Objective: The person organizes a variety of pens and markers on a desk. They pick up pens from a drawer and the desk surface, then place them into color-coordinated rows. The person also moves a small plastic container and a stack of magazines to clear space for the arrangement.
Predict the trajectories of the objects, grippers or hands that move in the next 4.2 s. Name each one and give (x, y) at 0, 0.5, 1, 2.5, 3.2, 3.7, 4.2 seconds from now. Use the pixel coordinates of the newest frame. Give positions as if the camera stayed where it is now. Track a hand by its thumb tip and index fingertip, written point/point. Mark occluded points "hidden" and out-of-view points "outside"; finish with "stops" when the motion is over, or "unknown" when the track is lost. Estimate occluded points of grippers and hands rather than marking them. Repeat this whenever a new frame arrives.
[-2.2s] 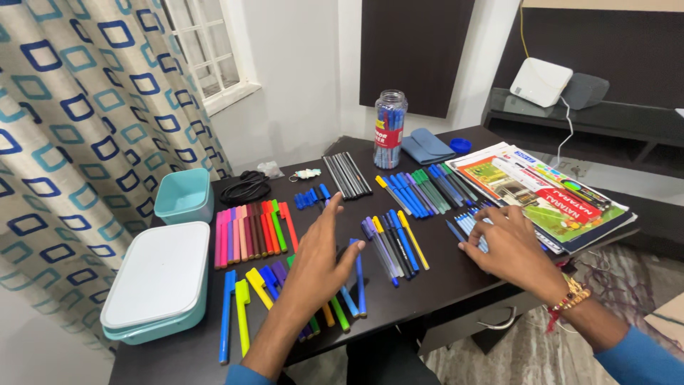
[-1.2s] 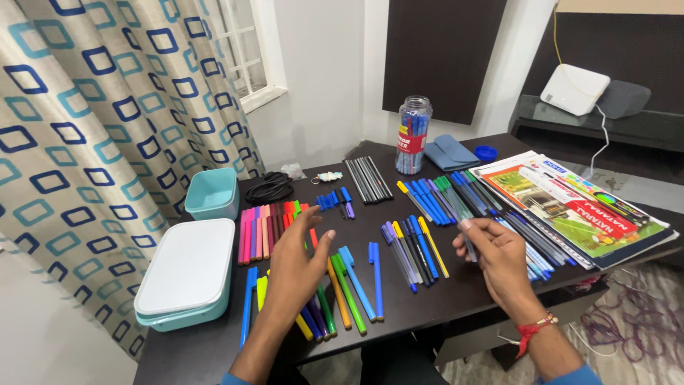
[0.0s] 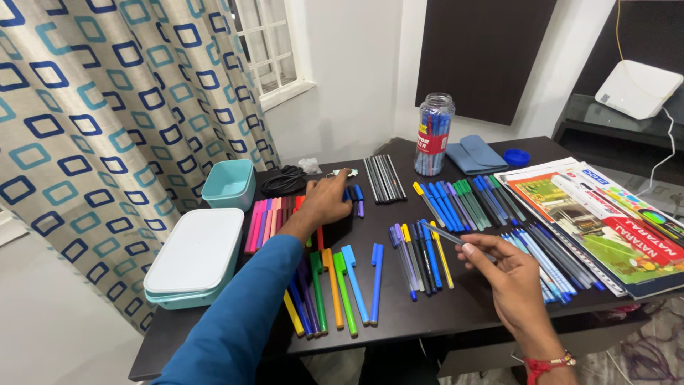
grey-blue ballpoint pen: (457, 242) (454, 236) (424, 240) (398, 263) (444, 246) (452, 250) (446, 259)
blue pen cap: hidden (341, 184) (335, 221) (364, 250) (425, 229) (436, 233) (434, 239)
left hand: (346, 203)/(347, 171) (350, 193)/(344, 167) (335, 228)/(334, 215) (351, 250)/(354, 241) (324, 252)/(319, 230) (318, 259)/(318, 244) (309, 257)/(316, 247)
right hand: (469, 251)/(463, 238) (469, 250)/(465, 238) (437, 254)/(436, 237) (404, 275)/(398, 258) (460, 272)/(466, 261) (464, 275)/(469, 267) (448, 281)/(459, 274)

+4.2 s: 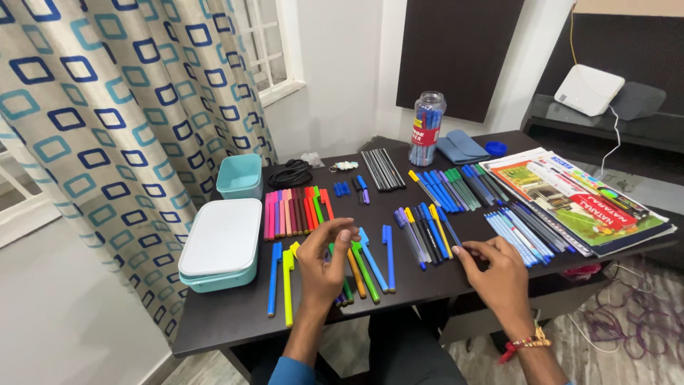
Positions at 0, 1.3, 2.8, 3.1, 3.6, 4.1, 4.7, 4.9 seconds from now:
grey-blue ballpoint pen: (452, 233) (470, 244) stops
light blue patterned pen: hidden (502, 234) (448, 204) (444, 210) stops
blue pen cap: (345, 188) (345, 188) (345, 188) (345, 188) (345, 188) (345, 182) (344, 175) (363, 181)
left hand: (347, 230)/(349, 223) (334, 234)/(344, 228) (335, 234)/(346, 231) (354, 229)/(359, 227) (339, 196)/(336, 172) (342, 199)/(339, 178) (350, 183)/(343, 160) (368, 191)/(361, 170)
right hand: (457, 249)/(465, 244) (514, 235)/(515, 230) (465, 209)/(461, 203) (456, 217)/(454, 206) stops

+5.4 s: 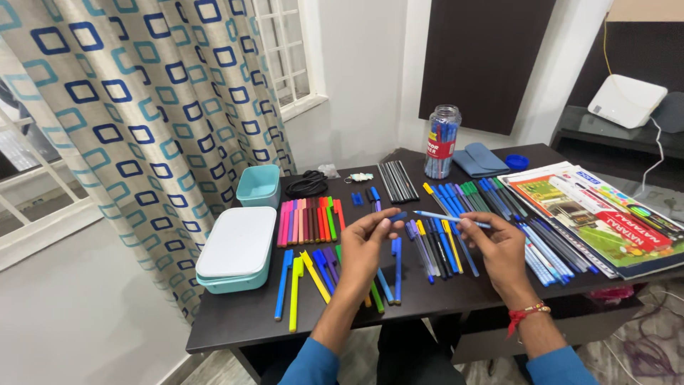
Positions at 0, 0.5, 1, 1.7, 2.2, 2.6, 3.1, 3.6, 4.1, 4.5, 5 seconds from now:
light blue patterned pen: (451, 219) (444, 224) (443, 223) (435, 232) (430, 231) (415, 231) (476, 246) (473, 245) (487, 246) stops
blue pen cap: (398, 217) (400, 223) (398, 222) (403, 229) (408, 229) (404, 224) (470, 232) (466, 233) (479, 234) stops
bunch of assorted capped pens: (435, 249) (435, 249) (435, 249) (435, 249) (435, 249) (435, 249) (435, 249) (435, 249) (435, 249) (434, 234) (435, 237)
left hand: (388, 221)/(396, 210) (387, 221)/(396, 215) (384, 222)/(392, 215) (389, 226)/(399, 222) (393, 224)/(406, 221) (389, 218)/(401, 211) (373, 238)/(371, 221) (394, 244)/(397, 229) (444, 262)/(433, 236) (462, 267)/(456, 241) (467, 275)/(457, 247)
right hand: (464, 224)/(462, 216) (459, 229)/(455, 222) (463, 228)/(459, 222) (454, 234)/(448, 229) (450, 236)/(444, 232) (449, 249)/(446, 234) (501, 271)/(505, 263) (490, 268)/(493, 263) (502, 271)/(507, 265) (477, 272)/(475, 254) (472, 278)/(472, 262)

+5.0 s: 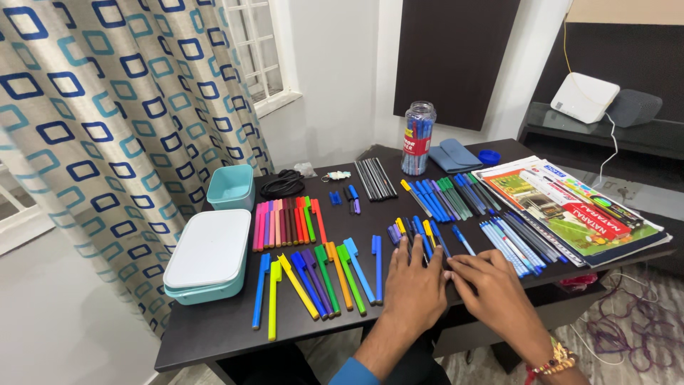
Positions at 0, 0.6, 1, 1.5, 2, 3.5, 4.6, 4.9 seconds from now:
light blue patterned pen: hidden hidden hidden (503, 244) (503, 244) (503, 244) (501, 238) (481, 204)
bunch of assorted capped pens: (415, 236) (418, 241) (429, 260) (428, 262) (428, 262) (430, 263) (425, 259) (425, 259)
left hand: (447, 273)/(437, 246) (456, 283)/(442, 253) (422, 223)/(410, 212) (428, 212)/(408, 219) (435, 217)/(412, 228) (428, 223)/(422, 220) (413, 227)/(408, 223) (355, 199)/(353, 197)
right hand: (452, 276)/(452, 260) (465, 290)/(461, 269) (462, 286)/(460, 267) (446, 311)/(433, 298) (452, 313)/(431, 295) (480, 272)/(480, 261) (507, 254)/(514, 253) (494, 228)/(492, 224)

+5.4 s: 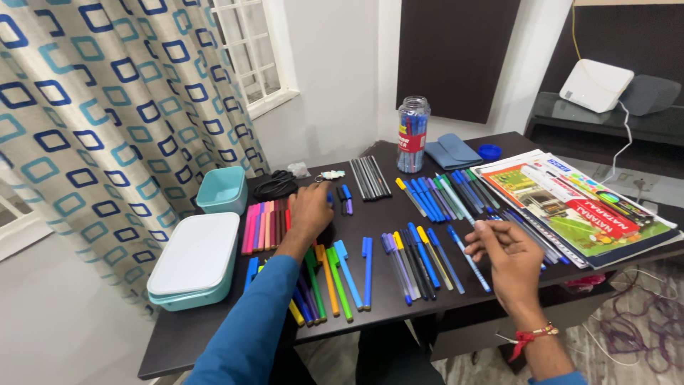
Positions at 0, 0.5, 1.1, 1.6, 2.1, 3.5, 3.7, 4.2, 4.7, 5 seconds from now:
light blue patterned pen: (464, 211) (466, 210) (446, 242) (409, 265) (399, 262) (479, 253) stops
blue pen cap: (330, 194) (331, 191) (342, 229) (351, 244) (366, 241) (461, 231) stops
left hand: (327, 206)/(328, 184) (331, 198)/(330, 172) (349, 238)/(344, 224) (337, 251)/(342, 237) (357, 250)/(363, 236) (356, 262)/(354, 242) (352, 261)/(353, 243) (352, 260)/(354, 244) (349, 258)/(351, 244) (339, 256)/(344, 240)
right hand: (481, 227)/(478, 226) (484, 227)/(481, 225) (472, 257)/(472, 243) (438, 280)/(436, 263) (431, 279)/(424, 267) (487, 272)/(495, 262) (483, 274)/(491, 267) (486, 272)/(492, 267) (497, 271)/(508, 268) (499, 272)/(510, 268)

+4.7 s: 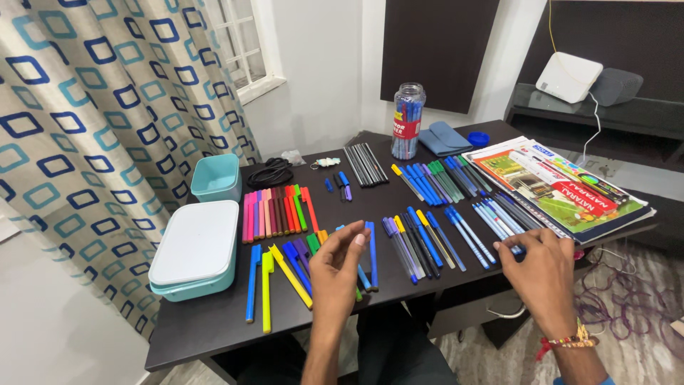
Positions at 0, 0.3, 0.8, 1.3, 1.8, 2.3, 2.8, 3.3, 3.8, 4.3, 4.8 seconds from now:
light blue patterned pen: (493, 227) (493, 227) (495, 226) (490, 218) (455, 197) (458, 195) (454, 198) (452, 198) (455, 198) (464, 195) (439, 200)
blue pen cap: (329, 185) (329, 185) (329, 185) (329, 185) (329, 185) (329, 185) hidden hidden hidden hidden (333, 200)
left hand: (361, 238)/(361, 224) (353, 236)/(355, 221) (292, 235)/(336, 209) (263, 231)/(304, 204) (327, 194)/(327, 185) (338, 183)/(336, 169) (328, 187)/(327, 182) (327, 194)/(333, 188) (329, 198)/(330, 186) (332, 192)/(329, 169) (340, 206)/(332, 187)
right hand: (498, 246)/(508, 243) (500, 247)/(509, 243) (501, 243)/(511, 240) (495, 222)/(499, 218) (481, 204)/(479, 196) (487, 200)/(483, 194) (484, 202)/(479, 197) (482, 202)/(477, 197) (484, 202)/(478, 197) (493, 200)/(488, 195) (479, 205)/(472, 198)

